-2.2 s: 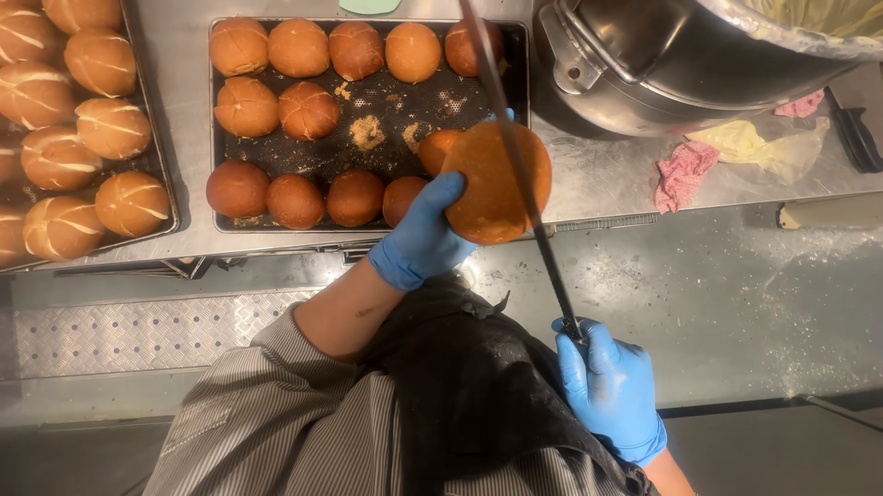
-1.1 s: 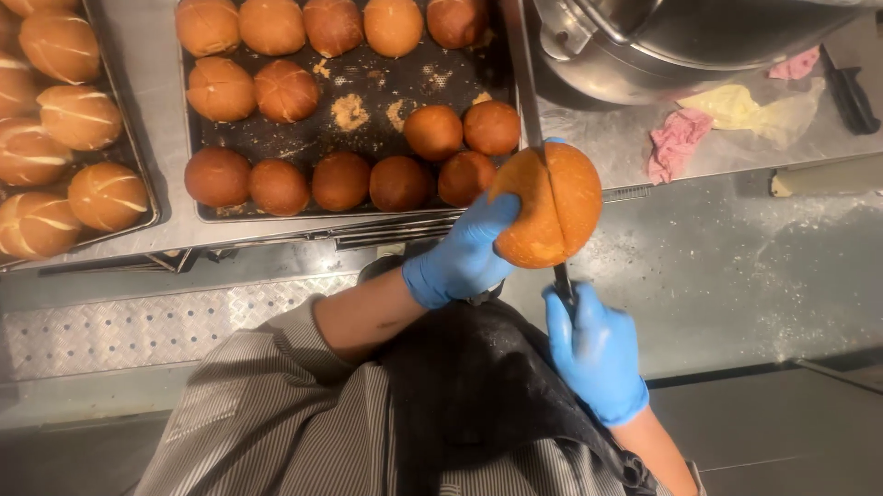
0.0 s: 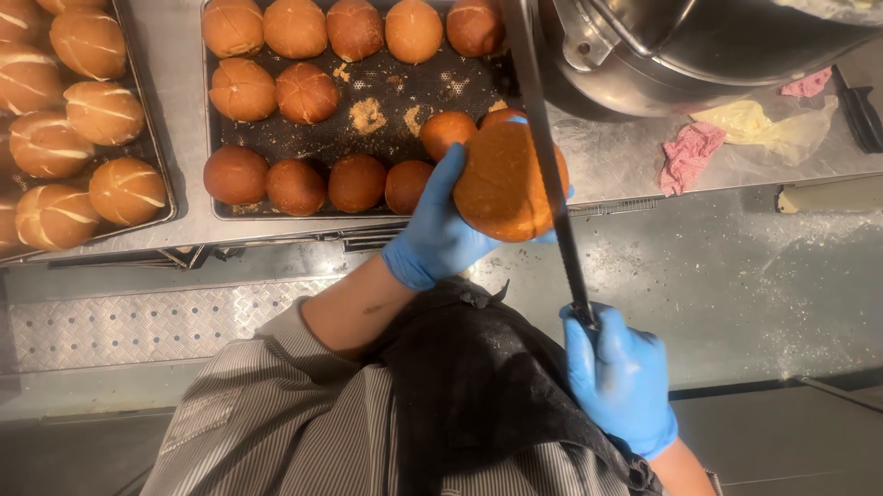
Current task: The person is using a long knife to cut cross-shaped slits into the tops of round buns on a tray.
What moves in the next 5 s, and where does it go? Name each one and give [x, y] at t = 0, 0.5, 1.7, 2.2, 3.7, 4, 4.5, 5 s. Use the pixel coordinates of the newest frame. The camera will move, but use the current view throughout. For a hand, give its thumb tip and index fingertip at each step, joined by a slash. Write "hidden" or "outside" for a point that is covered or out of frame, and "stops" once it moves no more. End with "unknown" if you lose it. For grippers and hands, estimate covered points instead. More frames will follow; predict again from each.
long serrated bread knife: [545, 154] [518, 155] [518, 192] [528, 149] [472, 125] [435, 108] [484, 111] [556, 145]
light golden round bun: [510, 180] [534, 180] [538, 166] [541, 168] [472, 148] [437, 140] [361, 114] [355, 106]
left hand: [457, 145]/[536, 148] [462, 161]/[521, 127] [444, 161]/[508, 128] [453, 151]/[530, 122] [431, 158]/[498, 101] [450, 162]/[434, 119] [365, 118]/[357, 100] [452, 143]/[442, 109]
right hand: [568, 323]/[575, 313] [558, 320]/[571, 319] [578, 335]/[588, 324] [556, 329]/[557, 313] [522, 289]/[531, 285] [498, 247]/[509, 241] [514, 220]/[527, 215] [561, 273]/[571, 274]

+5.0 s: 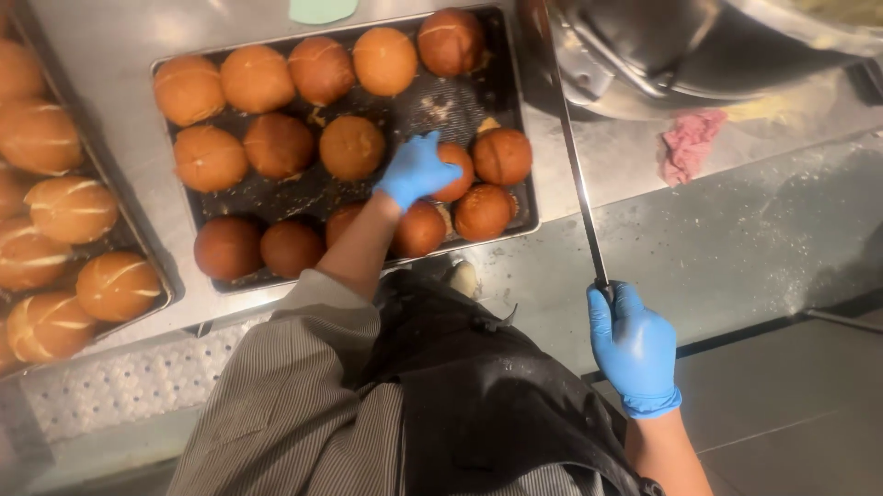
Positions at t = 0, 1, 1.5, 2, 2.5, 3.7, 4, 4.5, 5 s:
long serrated bread knife: [573, 158] [502, 179] [486, 193] [497, 192] [517, 162] [552, 173] [555, 165] [546, 173] [531, 208]
brown round bun: [450, 171] [523, 307] [525, 317] [548, 319] [574, 311] [606, 291] [632, 289] [653, 321] [593, 265]
left hand: [457, 160]/[442, 124] [446, 223]/[513, 157] [446, 235]/[520, 181] [475, 256]/[529, 185] [528, 249]/[549, 177] [502, 220]/[563, 179] [522, 229]/[564, 173] [538, 252]/[588, 195] [485, 192]/[545, 152]
right hand: [594, 292]/[603, 290] [566, 343]/[564, 324] [558, 347]/[562, 336] [555, 363]/[558, 355] [557, 333]/[565, 326] [593, 358]/[596, 345] [590, 352]/[599, 343] [587, 349]/[599, 346] [581, 363]/[591, 355]

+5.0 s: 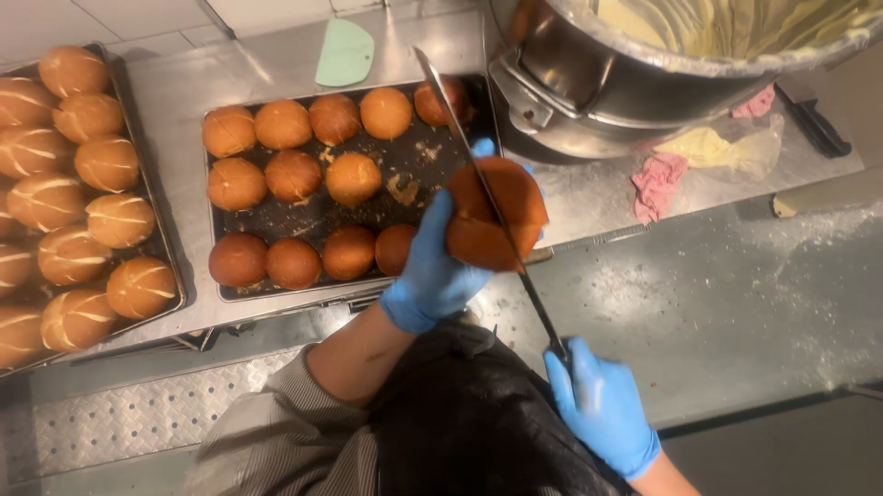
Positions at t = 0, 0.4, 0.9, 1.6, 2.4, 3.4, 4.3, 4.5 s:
long serrated bread knife: [497, 214] [491, 200] [473, 178] [537, 174] [521, 168] [475, 185] [472, 217] [484, 179]
brown round bun: [494, 212] [508, 221] [498, 265] [418, 265] [495, 264] [363, 222] [389, 178] [420, 177]
left hand: [439, 187]/[495, 157] [448, 190]/[512, 169] [457, 221]/[515, 193] [431, 199]/[486, 157] [489, 231]/[542, 199] [417, 185]/[465, 143] [416, 179]/[459, 156] [437, 178]/[485, 158]
right hand: [550, 357]/[560, 350] [542, 347]/[554, 343] [540, 339]/[553, 335] [559, 352]/[552, 334] [543, 332]/[544, 322] [537, 345]/[540, 338] [541, 337]/[547, 330] [527, 321]/[528, 321]

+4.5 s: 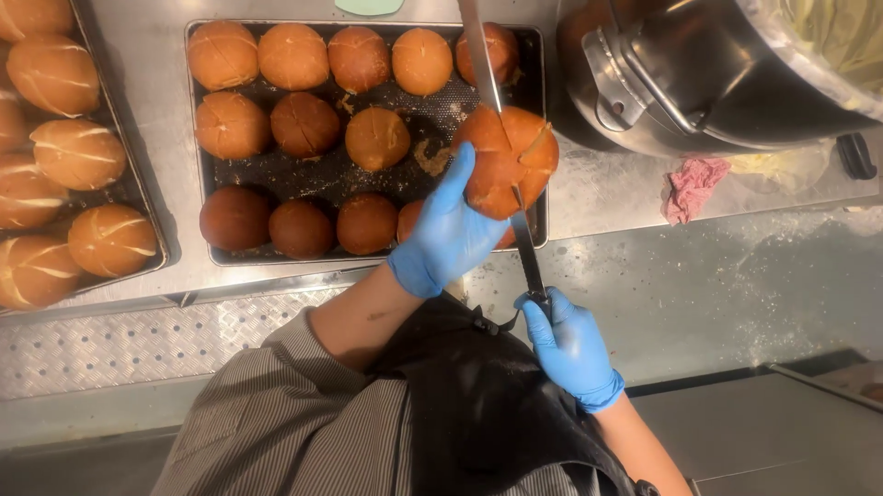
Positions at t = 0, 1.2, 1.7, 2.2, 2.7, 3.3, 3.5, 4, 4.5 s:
long serrated bread knife: [505, 152] [580, 250] [559, 265] [564, 264] [538, 256] [579, 136] [582, 145] [555, 178] [543, 145]
brown round bun: [505, 160] [406, 89] [453, 112] stops
brown round bun: [505, 156] [505, 156] [491, 160] [445, 108] [422, 143] [616, 212] [653, 228] [639, 236] [594, 258]
left hand: [463, 145]/[517, 130] [420, 108]/[397, 83] [482, 194]/[472, 143] [384, 79]/[414, 80] [307, 109]/[401, 84] [519, 185]/[580, 142] [558, 205]/[611, 143] [543, 202]/[594, 180] [537, 266]/[559, 193]
right hand: [525, 308]/[525, 308] [598, 352]/[613, 357] [578, 372]/[580, 371] [582, 375]/[576, 374] [582, 384]/[564, 371] [573, 344]/[580, 324] [575, 339]/[590, 326] [549, 361]/[556, 349] [551, 334]/[552, 323]

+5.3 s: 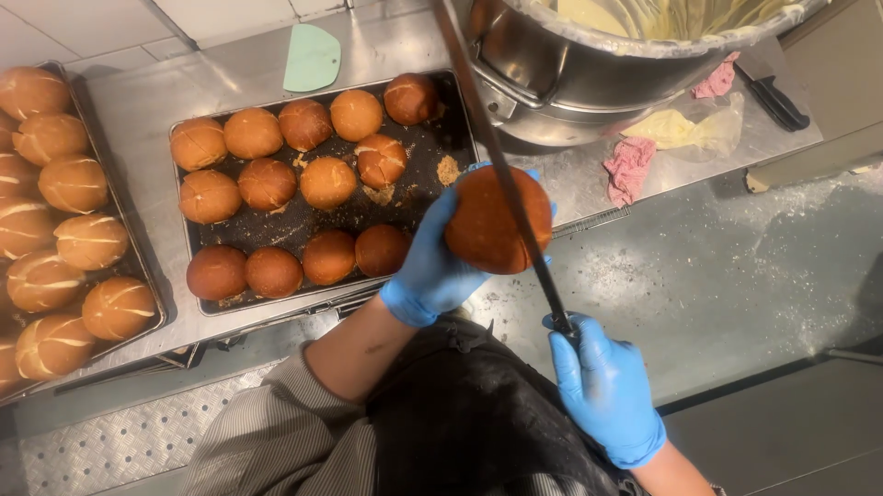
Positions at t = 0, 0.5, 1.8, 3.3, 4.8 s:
long serrated bread knife: [501, 168] [485, 186] [478, 162] [517, 175] [477, 152]
brown round bun: [498, 219] [487, 201] [499, 219] [498, 230] [491, 200]
left hand: [451, 190]/[504, 177] [437, 178]/[490, 156] [457, 206]/[507, 180] [458, 227]/[491, 177] [438, 184]/[478, 146]
right hand: [552, 340]/[553, 324] [549, 344]/[557, 334] [534, 319]/[543, 315] [547, 343]/[548, 334] [525, 319]/[521, 309]

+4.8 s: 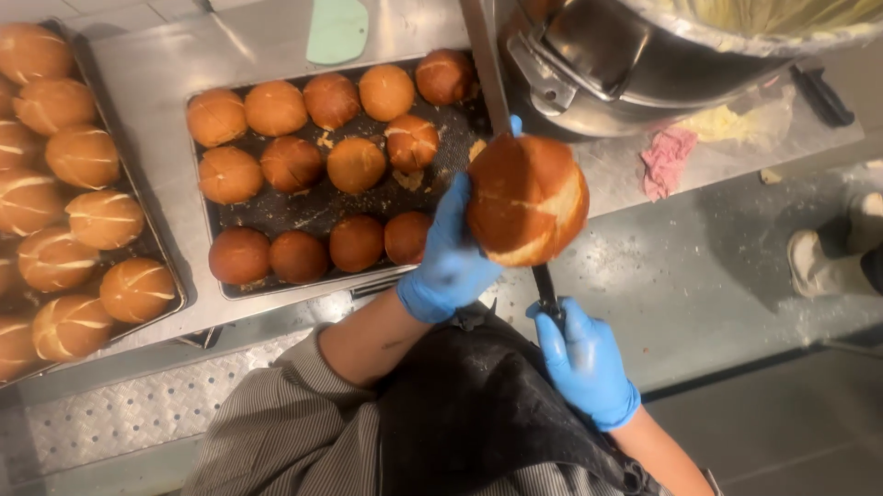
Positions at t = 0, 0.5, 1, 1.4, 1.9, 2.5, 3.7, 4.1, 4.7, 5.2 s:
long serrated bread knife: [505, 145] [537, 175] [549, 223] [517, 218] [447, 311] [411, 319] [542, 235] [528, 226] [487, 213] [494, 218]
brown round bun: [527, 200] [478, 189] [462, 153] [452, 179] stops
dark brown round bun: [240, 256] [240, 256] [240, 256] [228, 280] [226, 301] [89, 333] [504, 409] [566, 450] outside outside
left hand: [466, 176]/[510, 139] [459, 182]/[453, 164] [485, 193]/[469, 148] [276, 262]/[222, 260] [277, 267]/[245, 257] [145, 296]/[200, 274] [473, 299]/[537, 250] [498, 314]/[556, 251] [486, 316]/[544, 224] [477, 319]/[503, 251]
right hand: [540, 320]/[537, 311] [559, 277]/[568, 271] [576, 333]/[583, 328] [564, 319]/[568, 312] [527, 354]/[529, 339] [484, 364]/[499, 354] [553, 391]/[554, 378] [562, 383]/[565, 370] [549, 383]/[555, 376] [562, 377]/[560, 368]

